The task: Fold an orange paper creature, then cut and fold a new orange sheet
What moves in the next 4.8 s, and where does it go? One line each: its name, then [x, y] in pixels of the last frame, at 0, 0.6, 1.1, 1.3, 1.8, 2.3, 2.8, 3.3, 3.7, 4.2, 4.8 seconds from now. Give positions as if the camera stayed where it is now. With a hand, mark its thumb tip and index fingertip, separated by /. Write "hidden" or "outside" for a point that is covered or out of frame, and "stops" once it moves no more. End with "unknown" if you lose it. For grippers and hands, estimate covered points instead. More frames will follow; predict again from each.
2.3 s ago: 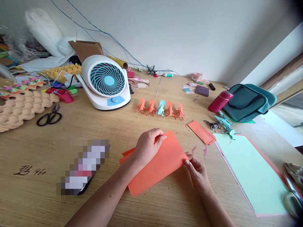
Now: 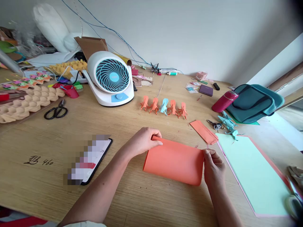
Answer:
large orange paper sheet: [175, 161] [174, 160] [174, 162] [174, 166] [173, 168] stops
left hand: [161, 144]/[158, 144] [162, 139]/[157, 142] [159, 138]/[156, 142] [156, 142]/[155, 144] [154, 145]/[154, 146] [154, 144]/[153, 145] [154, 144]/[154, 144] [154, 145]/[159, 148] [157, 148]/[159, 149] [164, 153]/[161, 146] [165, 154]/[161, 146]
right hand: [205, 151]/[203, 155] [204, 151]/[202, 154] [200, 150]/[198, 154] [195, 151]/[195, 155] [191, 154]/[192, 158] [191, 154]/[192, 158] [191, 153]/[192, 155] [191, 153]/[188, 156] [192, 155]/[187, 159] [188, 156]/[188, 158] [183, 157]/[185, 156]

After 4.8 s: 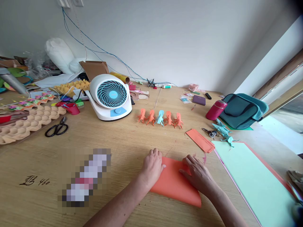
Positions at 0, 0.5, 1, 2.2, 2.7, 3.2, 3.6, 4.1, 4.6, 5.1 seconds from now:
left hand: [164, 166]/[159, 158] [166, 167]/[160, 158] [167, 169]/[160, 158] [166, 167]/[170, 168] [171, 176]/[171, 168] [171, 176]/[171, 168] [171, 176]/[171, 171] stops
right hand: [182, 168]/[184, 167] [180, 170]/[184, 168] [180, 177]/[184, 168] [181, 176]/[183, 168] [182, 180]/[183, 168] [182, 181]/[182, 168] [182, 180]/[174, 171] [183, 181]/[170, 172] [179, 180]/[168, 173] [177, 182]/[169, 174]

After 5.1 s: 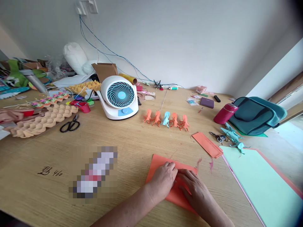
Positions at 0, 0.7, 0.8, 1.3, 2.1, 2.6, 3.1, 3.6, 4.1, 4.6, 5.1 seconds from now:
left hand: [175, 180]/[175, 174] [175, 180]/[176, 172] [175, 182]/[177, 172] [175, 183]/[177, 173] [176, 186]/[176, 175] [177, 186]/[178, 172] [176, 187]/[177, 174] [174, 190]/[177, 175] [176, 189]/[177, 173] [175, 192]/[176, 172] [171, 183]/[177, 173]
right hand: [181, 185]/[173, 176] [180, 186]/[173, 176] [180, 186]/[172, 175] [180, 184]/[172, 175] [182, 188]/[173, 175] [182, 188]/[173, 175] [181, 190]/[174, 176] [180, 192]/[174, 175] [180, 190]/[173, 176] [178, 197]/[174, 175] [187, 186]/[175, 173]

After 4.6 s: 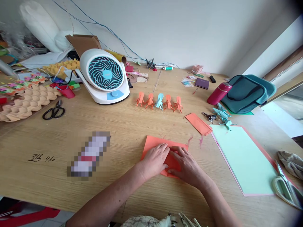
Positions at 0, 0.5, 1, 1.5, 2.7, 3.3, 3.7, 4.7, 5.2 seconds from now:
left hand: [167, 166]/[168, 149] [163, 159]/[169, 150] [160, 166]/[170, 151] [159, 162]/[169, 150] [169, 175]/[169, 151] [156, 170]/[168, 151] [151, 170]/[167, 151] [167, 176]/[168, 152] [165, 178]/[168, 151]
right hand: [170, 169]/[166, 153] [177, 160]/[166, 151] [175, 169]/[167, 152] [175, 165]/[167, 152] [168, 170]/[164, 154] [176, 167]/[167, 156] [177, 173]/[168, 156] [172, 175]/[166, 155] [175, 180]/[168, 158]

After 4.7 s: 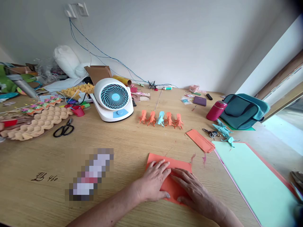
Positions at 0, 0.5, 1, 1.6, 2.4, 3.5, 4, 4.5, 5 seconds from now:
left hand: [171, 200]/[171, 171] [169, 203]/[171, 171] [167, 202]/[171, 171] [167, 201]/[171, 171] [174, 196]/[170, 171] [174, 197]/[171, 170] [175, 198]/[171, 170] [173, 197]/[171, 169] [170, 194]/[171, 168]
right hand: [177, 199]/[170, 175] [181, 206]/[172, 178] [183, 207]/[172, 180] [187, 208]/[173, 181] [190, 206]/[173, 184] unknown

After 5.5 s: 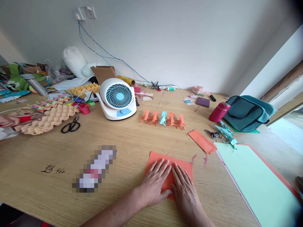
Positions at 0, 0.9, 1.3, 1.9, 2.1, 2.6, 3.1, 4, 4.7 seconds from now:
left hand: [171, 193]/[171, 167] [155, 184]/[158, 164] [148, 180]/[152, 162] [167, 181]/[171, 166] [167, 182]/[170, 165] [170, 183]/[171, 164] stops
right hand: [175, 183]/[174, 168] [174, 182]/[174, 168] [175, 182]/[175, 167] [173, 182]/[174, 167] [172, 182]/[174, 167] [172, 183]/[174, 168] [172, 184]/[173, 168] [178, 189]/[181, 172] [176, 176]/[178, 162]

